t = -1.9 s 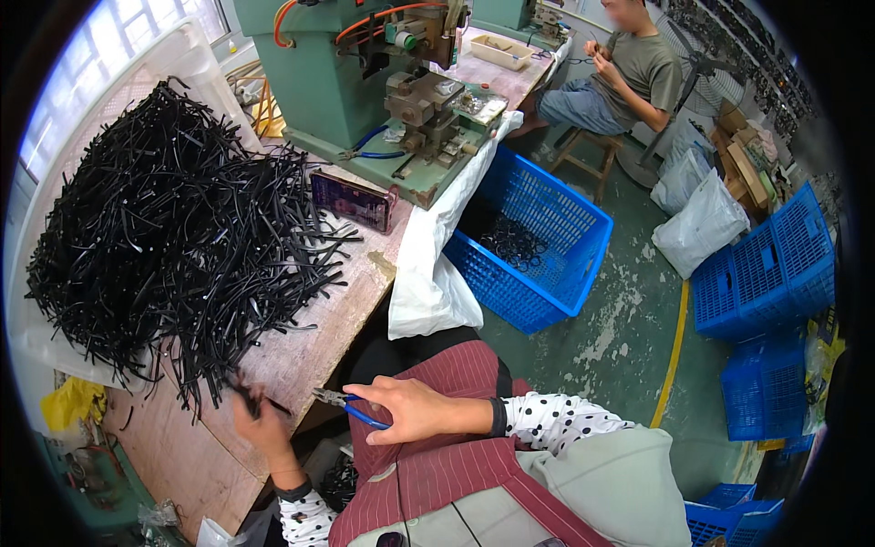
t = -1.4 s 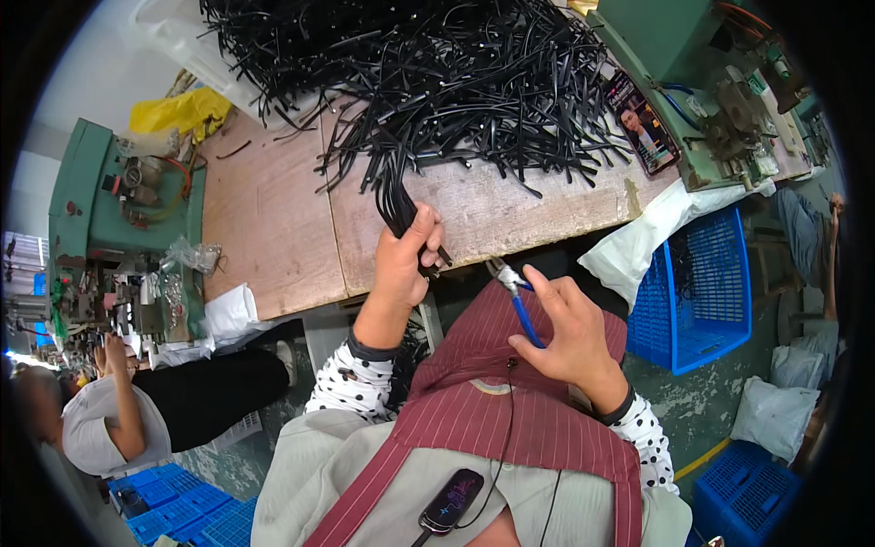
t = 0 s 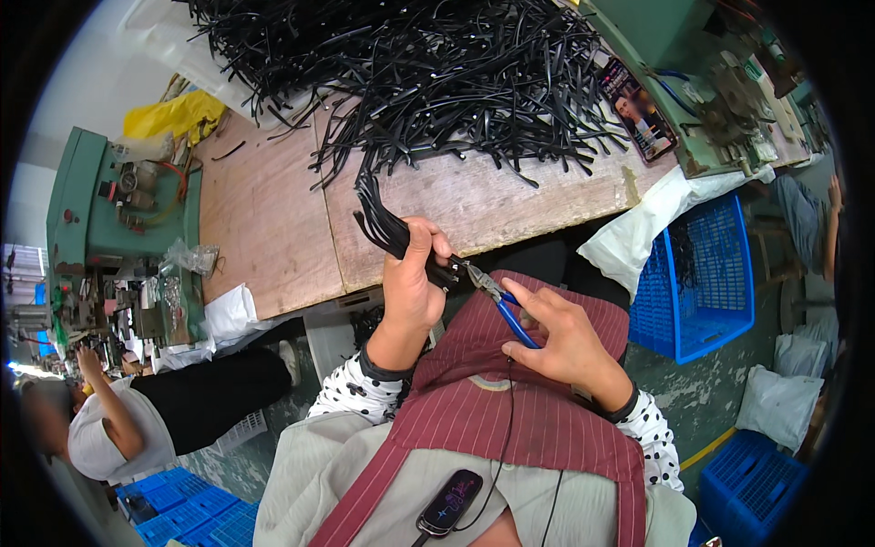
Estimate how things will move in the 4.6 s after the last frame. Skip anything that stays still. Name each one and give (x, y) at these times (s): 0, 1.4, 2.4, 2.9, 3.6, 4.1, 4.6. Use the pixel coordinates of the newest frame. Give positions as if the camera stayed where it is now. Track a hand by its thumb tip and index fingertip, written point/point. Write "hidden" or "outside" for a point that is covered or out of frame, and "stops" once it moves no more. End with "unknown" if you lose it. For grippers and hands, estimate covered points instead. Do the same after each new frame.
blue-handled cutting pliers: (500, 298) (508, 293) (696, 229) (511, 290) (507, 281) (506, 285) (523, 296)
bunch of black eyeglass temple arms: hidden hidden (450, 183) (456, 198) (409, 219) (415, 211) hidden
left hand: (414, 223)/(426, 233) (438, 152)/(449, 140) (452, 199)/(450, 179) (444, 185)/(464, 197) (421, 226)/(444, 222) (416, 214)/(436, 215) (495, 173)/(492, 161)
right hand: (508, 350)/(506, 280) (505, 339)/(519, 272) (636, 264)/(695, 183) (520, 334)/(527, 262) (512, 335)/(521, 259) (509, 336)/(514, 266) (511, 341)/(529, 277)

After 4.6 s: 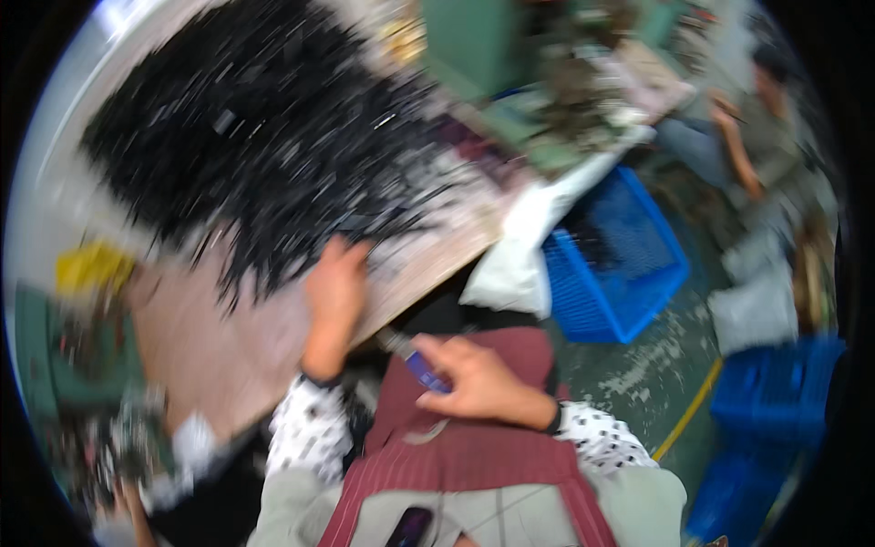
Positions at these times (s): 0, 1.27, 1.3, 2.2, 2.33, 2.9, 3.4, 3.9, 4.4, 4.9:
blue-handled cutting pliers: (416, 361) (396, 360) (396, 360) (399, 355) (403, 351) (411, 347) (391, 360) (391, 365) (389, 360) (393, 357)
bunch of black eyeglass temple arms: hidden (314, 307) (314, 307) (303, 337) (309, 317) (302, 300) (309, 312) (316, 320) (308, 362) (302, 342)
left hand: (359, 261)/(354, 251) (317, 290)/(338, 311) (318, 290)/(339, 312) (308, 321)/(332, 326) (321, 298)/(336, 295) (313, 281)/(314, 275) (313, 298)/(338, 313) (320, 310)/(342, 331) (315, 346)/(341, 346) (303, 329)/(333, 339)
right hand: (421, 402)/(414, 343) (423, 387)/(395, 332) (423, 386)/(394, 332) (419, 393)/(401, 336) (421, 392)/(407, 333) (425, 392)/(415, 330) (422, 390)/(394, 333) (424, 388)/(393, 338) stops

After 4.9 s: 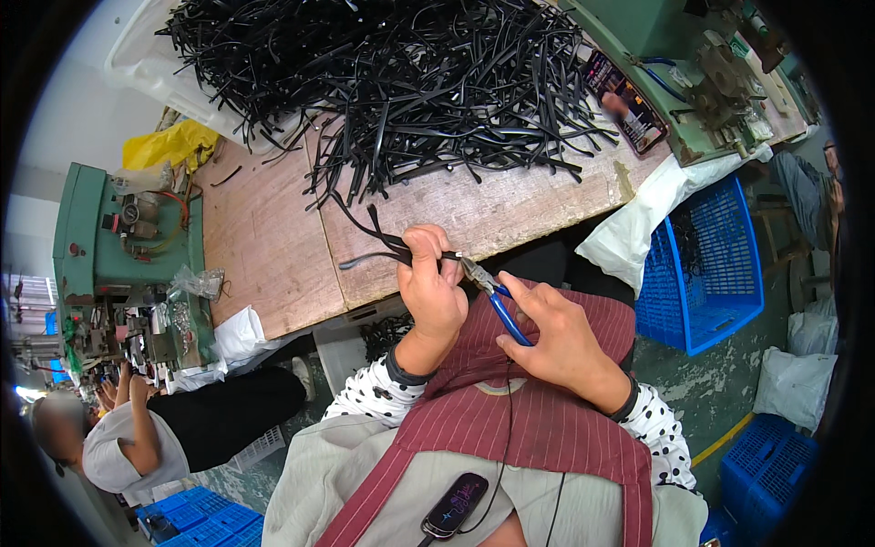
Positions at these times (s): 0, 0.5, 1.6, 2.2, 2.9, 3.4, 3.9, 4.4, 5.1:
blue-handled cutting pliers: (494, 293) (515, 297) (479, 283) (447, 276) (443, 299) (451, 302) (459, 306) (468, 310) (459, 310)
bunch of black eyeglass temple arms: (398, 249) hidden (370, 264) (421, 360) (429, 346) (427, 323) (428, 341) (453, 305) outside
left hand: (404, 234)/(435, 254) (414, 152)/(419, 130) (375, 246)/(393, 242) (455, 352)/(460, 331) (471, 332)/(468, 321) (468, 307)/(468, 303) (477, 328)/(472, 308) (484, 319)/(503, 295) outside
right hand: (501, 341)/(504, 273) (509, 345)/(523, 279) (480, 330)/(491, 269) (435, 287)/(428, 287) (435, 301)/(424, 301) (419, 291)/(414, 291) (419, 282)/(409, 280) (447, 326)/(450, 323) (452, 338)/(451, 303)

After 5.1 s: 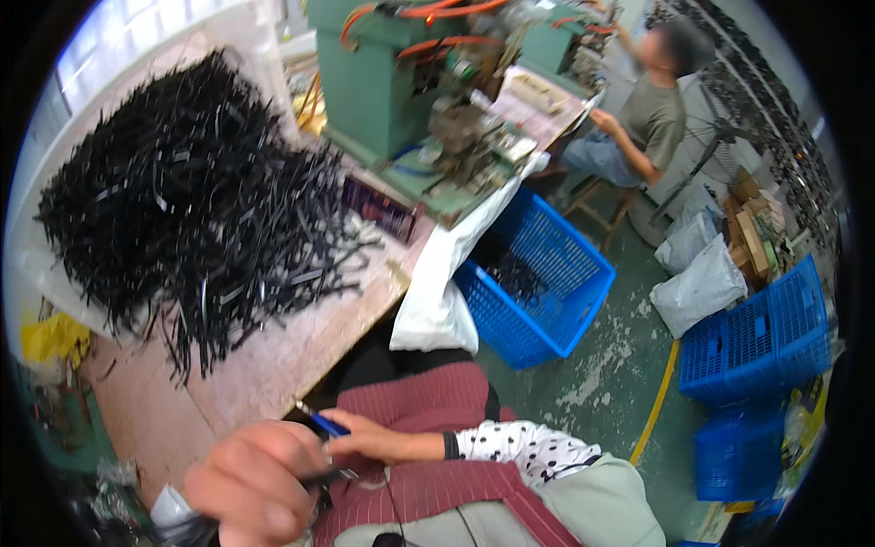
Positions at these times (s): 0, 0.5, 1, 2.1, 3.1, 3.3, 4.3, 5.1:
blue-handled cutting pliers: (321, 421) (364, 366) (340, 404) (338, 392) (340, 392) (324, 407) (323, 409) (320, 395)
bunch of black eyeglass temple arms: (205, 525) (261, 364) (246, 363) (228, 384) (236, 370) (230, 372) (245, 428) (205, 375)
left hand: (258, 537)/(276, 514) (262, 349)/(268, 359) (245, 346)/(270, 364) (222, 364)/(230, 356) (244, 362)/(251, 364) (228, 359)/(253, 369) (244, 415)/(262, 401) (194, 352)/(199, 345)
right hand: (323, 444)/(316, 419) (369, 407)/(360, 348) (375, 419)/(332, 377) (357, 431)/(335, 380) (365, 430)/(339, 375) (359, 430)/(318, 382) (356, 442)/(318, 390) (350, 430)/(319, 373)

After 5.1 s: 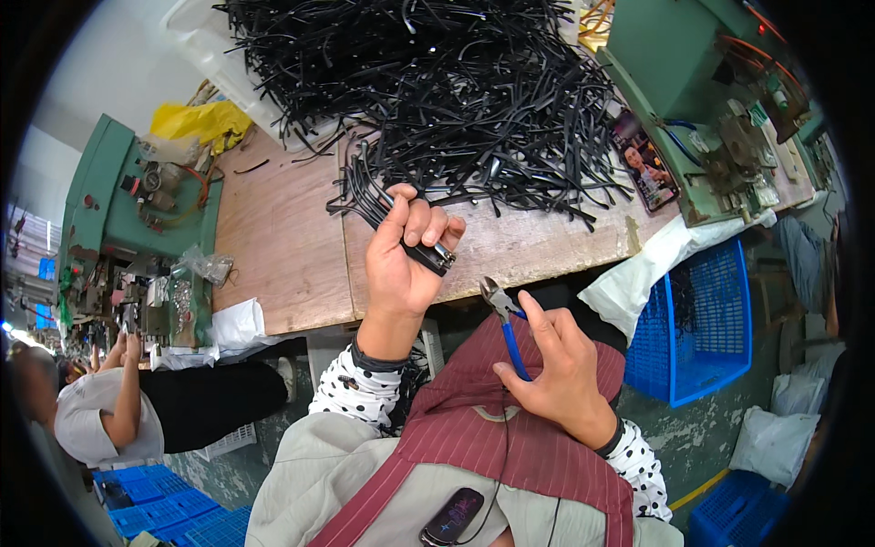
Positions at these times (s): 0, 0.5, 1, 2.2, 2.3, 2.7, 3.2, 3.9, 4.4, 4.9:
blue-handled cutting pliers: (506, 315) (511, 314) (523, 321) (506, 328) (505, 328) (508, 326) (513, 343) (758, 282) (574, 305) (514, 334)
bunch of black eyeglass temple arms: (392, 224) (426, 233) (439, 244) (414, 272) (415, 274) (414, 257) (391, 237) (370, 219) (395, 237) (441, 266)
left hand: (392, 193)/(405, 189) (433, 211)/(450, 209) (438, 213)/(466, 215) (430, 277)/(451, 283) (435, 280)/(454, 286) (410, 238)/(439, 256) (410, 159)/(391, 169) (381, 197)/(378, 209) (415, 224)/(421, 237) (435, 233)/(452, 256)
right hand: (504, 365)/(524, 294) (517, 357)/(532, 293) (516, 381)/(529, 301) (498, 387)/(512, 313) (498, 386)/(512, 312) (502, 378)/(516, 312) (499, 383)/(514, 326) (721, 306)/(753, 259) (545, 346)/(580, 272) (516, 366)/(516, 311)

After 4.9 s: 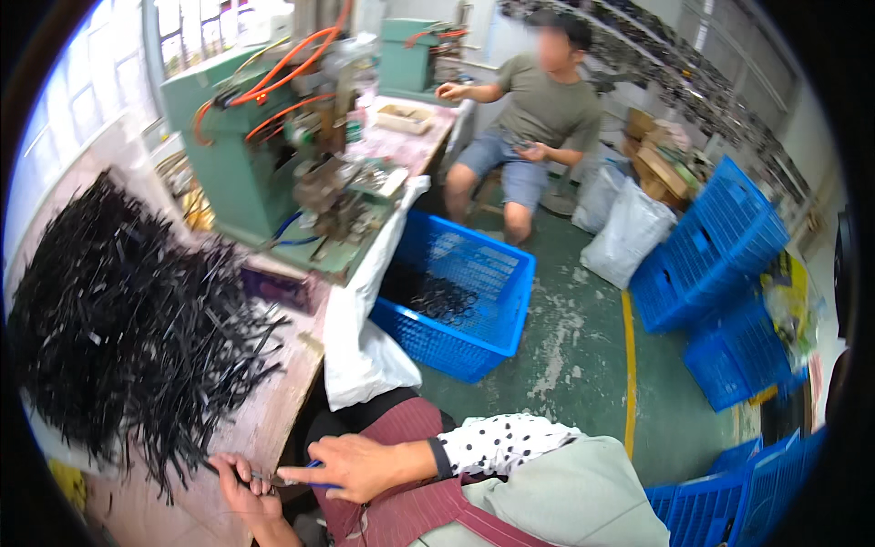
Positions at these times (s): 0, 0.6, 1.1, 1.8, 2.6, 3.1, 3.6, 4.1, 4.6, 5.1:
blue-handled cutting pliers: (301, 476) (306, 471) (306, 467) (312, 475) (330, 451) (349, 428) (303, 451) (295, 488) (297, 483) (301, 482)
bunch of black eyeglass temple arms: (230, 472) (227, 458) (222, 469) (227, 476) (221, 461) (253, 377) (226, 474) (213, 476) (216, 494) (222, 499)
left hand: (209, 455)/(229, 462) (215, 448)/(240, 455) (213, 461)/(238, 466) (222, 467)/(244, 465) (222, 445)/(233, 438) (255, 391)/(248, 387) (232, 466)/(236, 456) (211, 466)/(229, 469) (214, 480)/(230, 479) (219, 485)/(233, 480)
right hand: (332, 489)/(281, 464) (335, 480)/(283, 469) (335, 474)/(285, 465) (336, 494)/(288, 462) (342, 475)/(316, 441) (355, 455)/(337, 419) (318, 475)/(305, 453) (335, 499)/(280, 466) (336, 499)/(286, 467) (335, 504)/(295, 470)

